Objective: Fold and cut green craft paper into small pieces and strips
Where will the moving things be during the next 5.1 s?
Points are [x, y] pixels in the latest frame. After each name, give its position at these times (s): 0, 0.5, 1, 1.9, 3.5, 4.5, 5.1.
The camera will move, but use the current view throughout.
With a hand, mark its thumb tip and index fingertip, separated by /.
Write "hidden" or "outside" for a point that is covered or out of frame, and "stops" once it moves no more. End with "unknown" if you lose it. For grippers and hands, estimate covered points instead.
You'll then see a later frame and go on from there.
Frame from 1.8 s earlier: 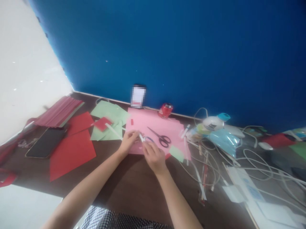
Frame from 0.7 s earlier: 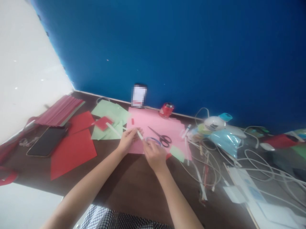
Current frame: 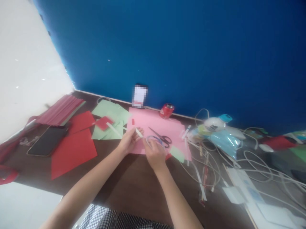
roll of double-sided tape: [154, 142] [152, 141] [154, 141] [155, 143] hidden [163, 136] [158, 138]
long green paper strip: [139, 134] [140, 133] [147, 139] [147, 140] [142, 136] hidden hidden
left hand: [136, 127]/[139, 127] [142, 134]/[141, 127] [146, 142]/[150, 140] [146, 143]/[150, 142] [142, 134]/[144, 135] [145, 138]/[149, 143] [140, 140]/[142, 140]

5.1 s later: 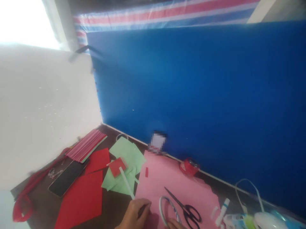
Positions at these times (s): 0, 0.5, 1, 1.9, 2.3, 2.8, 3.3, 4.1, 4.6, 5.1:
roll of double-sided tape: [172, 212] [166, 213] [165, 206] [121, 189] [109, 177] [101, 172] [107, 170] stops
long green paper strip: hidden hidden hidden hidden hidden hidden hidden [148, 182] [150, 186] [151, 194]
short green paper strip: [126, 181] [126, 181] [126, 181] [126, 181] [116, 171] [116, 168] [147, 199] [149, 224] [149, 225] outside
black scissors: [185, 209] [185, 209] [185, 209] [185, 209] [185, 209] [185, 209] [185, 209] [192, 215] outside outside
pink paper sheet: [167, 200] [167, 200] [167, 200] [167, 200] [167, 200] [167, 200] [167, 200] [167, 200] [167, 200] [162, 210]
left hand: [149, 206]/[152, 205] [137, 199]/[141, 194] [139, 193]/[138, 187] [117, 187]/[118, 175] [100, 183]/[107, 169] [93, 173]/[98, 165] [136, 198]/[144, 185] [135, 179]/[142, 175] [140, 184]/[145, 178] [141, 191]/[146, 185]

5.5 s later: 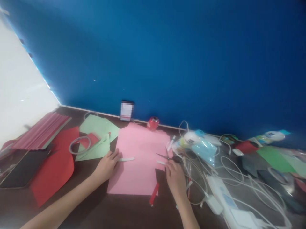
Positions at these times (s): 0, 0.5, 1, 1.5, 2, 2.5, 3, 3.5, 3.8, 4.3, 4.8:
long green paper strip: [126, 159] [134, 148] [136, 143] [136, 139] [132, 140] [134, 140] [136, 141] [136, 141] [133, 138] stops
red paper strip: [154, 194] [161, 177] [170, 155] stops
left hand: [117, 161]/[122, 155] [126, 153]/[128, 148] [127, 149]/[130, 145] [126, 145]/[128, 146] [126, 144]/[128, 148] [126, 145]/[129, 145] [126, 145]/[128, 146] stops
right hand: [168, 168]/[165, 166] [167, 172]/[167, 173] unknown

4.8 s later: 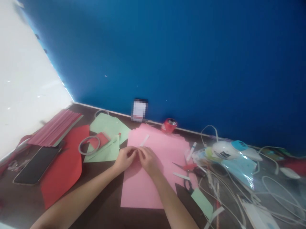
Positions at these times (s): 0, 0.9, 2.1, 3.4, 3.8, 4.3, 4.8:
long green paper strip: [144, 141] [145, 142] [114, 136] [127, 158] [128, 158] [142, 171] [152, 149]
white tape backing strip: hidden [147, 140] [169, 137] [154, 144] [180, 134] hidden hidden
left hand: [136, 151]/[139, 152] [135, 152]/[139, 152] [110, 131]/[111, 132] [126, 151]/[125, 157] [126, 152]/[125, 157] [132, 161]/[131, 166] [135, 165]/[138, 151]
right hand: [141, 151]/[137, 149] [141, 151]/[136, 149] [185, 141]/[181, 139] [160, 145]/[158, 145] [180, 145]/[180, 139] [143, 161]/[136, 171] [156, 153]/[153, 153]

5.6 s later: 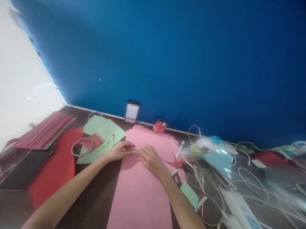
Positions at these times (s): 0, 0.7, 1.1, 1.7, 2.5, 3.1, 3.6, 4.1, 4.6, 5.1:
long green paper strip: [135, 151] [138, 148] [138, 147] stops
left hand: [133, 152]/[135, 147] [129, 144]/[130, 143] [128, 142]/[128, 142] [128, 140]/[127, 141] [127, 141]/[125, 144] stops
right hand: [141, 155]/[138, 156] [146, 151]/[145, 147] [148, 150]/[149, 151] [149, 145]/[152, 145] [151, 145]/[152, 145] [150, 147]/[151, 145] [150, 148]/[151, 150] [151, 148]/[151, 147] [151, 148]/[152, 144] [151, 148]/[152, 144]

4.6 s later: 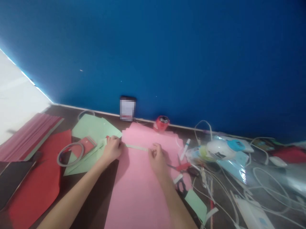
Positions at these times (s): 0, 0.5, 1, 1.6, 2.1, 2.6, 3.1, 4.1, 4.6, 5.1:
left hand: [122, 143]/[121, 146] [122, 143]/[121, 147] [121, 144]/[121, 146] [122, 144]/[121, 146] [121, 144]/[121, 146] [122, 144]/[123, 141] [139, 158]/[144, 149] [130, 155]/[122, 141] [128, 157]/[128, 143] [127, 156]/[126, 143]
right hand: [150, 150]/[152, 145] [151, 150]/[152, 144] [151, 150]/[152, 145] [151, 149]/[151, 145] [151, 149]/[151, 145] [152, 154]/[144, 147] [154, 156]/[149, 150] [161, 160]/[157, 148] [159, 158]/[156, 153] [180, 167]/[177, 165]

